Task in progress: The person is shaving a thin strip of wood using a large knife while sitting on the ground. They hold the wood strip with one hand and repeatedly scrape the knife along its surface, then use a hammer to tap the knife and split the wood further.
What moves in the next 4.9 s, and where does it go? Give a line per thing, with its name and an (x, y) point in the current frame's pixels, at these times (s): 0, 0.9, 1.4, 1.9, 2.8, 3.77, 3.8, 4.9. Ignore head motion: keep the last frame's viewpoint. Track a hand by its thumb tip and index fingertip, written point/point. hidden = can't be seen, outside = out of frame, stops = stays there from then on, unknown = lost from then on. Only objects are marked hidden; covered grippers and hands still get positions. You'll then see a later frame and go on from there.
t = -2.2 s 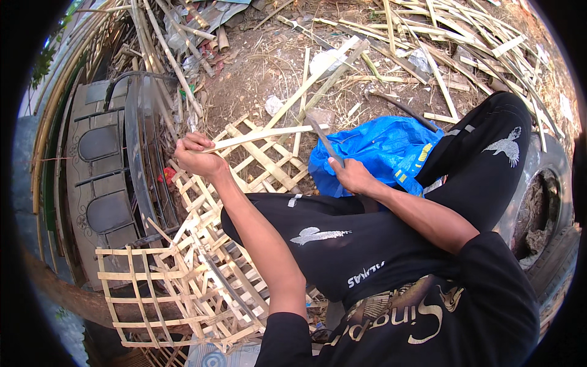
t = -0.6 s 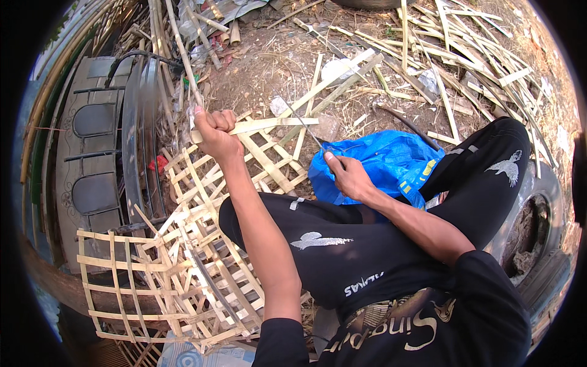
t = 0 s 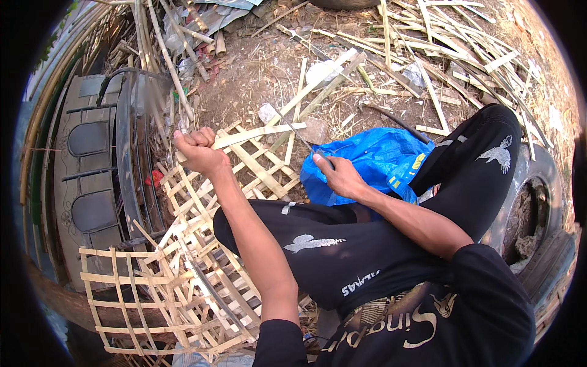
large knife with black handle: (300, 137) (299, 103) (312, 120) (310, 115) (293, 114) (315, 140) (314, 140) (308, 142)
thin bamboo strip: (248, 135) (251, 132) (253, 129) (238, 127) (240, 136) (244, 134) (244, 133) (236, 142)
left hand: (176, 131)/(191, 152) (179, 125)/(193, 144) (180, 120)/(194, 138) (169, 122)/(185, 144) (178, 124)/(196, 147) (176, 124)/(190, 146) (176, 123)/(190, 145) (174, 136)/(191, 154)
right hand: (316, 158)/(326, 176) (328, 138)/(335, 165) (335, 144)/(346, 172) (333, 143)/(342, 170) (324, 146)/(335, 173) (333, 160)/(346, 183) (331, 160)/(345, 183) (324, 158)/(340, 185)

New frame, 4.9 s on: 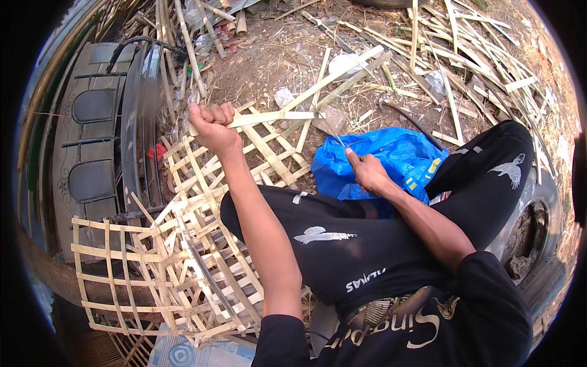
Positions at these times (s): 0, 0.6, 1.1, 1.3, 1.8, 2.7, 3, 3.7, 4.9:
large knife with black handle: (331, 129) (327, 120) (313, 95) (312, 127) (319, 124) (332, 102) (311, 117) (318, 110) (344, 97)
thin bamboo strip: (260, 117) (267, 109) (264, 112) (264, 114) (264, 115) (267, 110) (266, 108) (270, 103) (274, 103)
left hand: (193, 103)/(208, 124) (196, 88)/(210, 113) (197, 93)/(211, 119) (193, 99)/(207, 123) (196, 98)/(208, 123) (205, 83)/(216, 111) (210, 79)/(220, 108) (217, 67)/(228, 98) (228, 60)/(237, 90)
right hand: (345, 149)/(357, 178) (346, 145)/(355, 174) (349, 140)/(355, 172) (339, 154)/(352, 180) (345, 152)/(357, 178) (358, 133)/(363, 163) (348, 144)/(359, 174) (355, 137)/(363, 169) (370, 125)/(368, 160)

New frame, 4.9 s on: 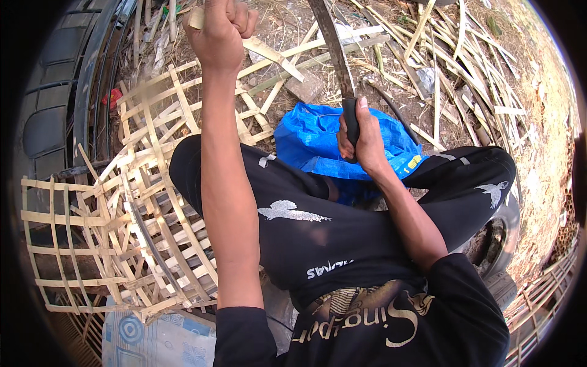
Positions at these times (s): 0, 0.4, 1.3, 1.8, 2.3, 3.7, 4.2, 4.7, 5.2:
large knife with black handle: (338, 62) (331, 74) (317, 55) (327, 50) (289, 63) (295, 75) (295, 67) (284, 59) (315, 55)
thin bamboo strip: (259, 47) (264, 43) (247, 46) (247, 51) (192, 25) (262, 50) (262, 47) (264, 50) (271, 48)
left hand: outside/(216, 23) outside/(220, 19) outside/(195, 35) (189, 5)/(191, 43) outside/(214, 23) outside/(212, 30) outside/(225, 24) outside/(218, 35) outside/(231, 26)
right hand: (359, 99)/(347, 136) (350, 103)/(342, 133) (342, 98)/(339, 132) (349, 99)/(338, 138) (320, 109)/(324, 146) (326, 99)/(326, 138) (328, 98)/(328, 140) (322, 105)/(324, 148) (341, 97)/(336, 135)

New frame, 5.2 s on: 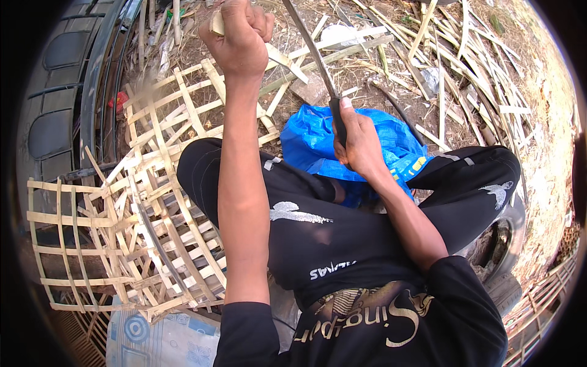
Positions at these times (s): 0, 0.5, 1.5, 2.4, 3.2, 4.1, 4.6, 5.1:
large knife with black handle: (317, 59) (307, 59) (313, 66) (302, 67) (309, 58) (297, 77) (310, 64) (293, 48)
thin bamboo strip: (272, 53) (276, 56) (250, 52) (256, 50) (248, 51) (190, 32) (243, 33) (231, 44)
left hand: outside/(232, 32) outside/(229, 33) (201, 3)/(206, 39) outside/(211, 32) (192, 3)/(201, 36) (189, 7)/(207, 36) (184, 7)/(206, 10) (167, 14)/(188, 19)
right hand: (343, 100)/(339, 138) (332, 102)/(335, 140) (340, 93)/(346, 129) (342, 105)/(344, 145) (338, 102)/(337, 137) (335, 117)/(341, 156) (340, 114)/(343, 151) (332, 119)/(329, 157)

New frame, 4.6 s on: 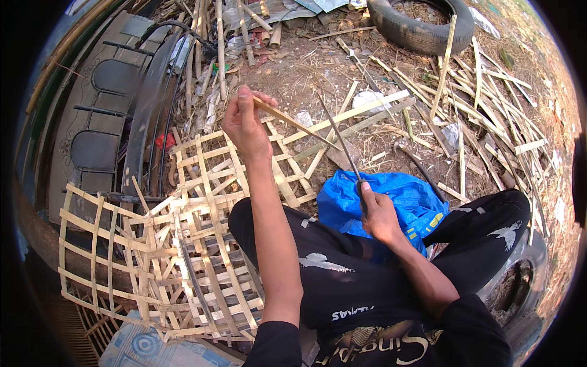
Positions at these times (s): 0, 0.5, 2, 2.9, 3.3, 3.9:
large knife with black handle: (340, 140) (326, 129) (392, 98) (332, 128) (341, 119) (382, 117)
thin bamboo strip: (287, 119) (278, 127) (309, 105) (322, 110) (339, 123) (324, 121)
left hand: (240, 92)/(257, 95) (227, 96)/(243, 100) (205, 144)/(223, 127) (211, 136)/(229, 121) (227, 132)/(250, 122) (212, 124)/(229, 110)
right hand: (364, 184)/(367, 214) (357, 189)/(354, 220) (399, 163)/(391, 188) (360, 185)/(376, 187) (359, 179)/(375, 184) (389, 161)/(384, 181)

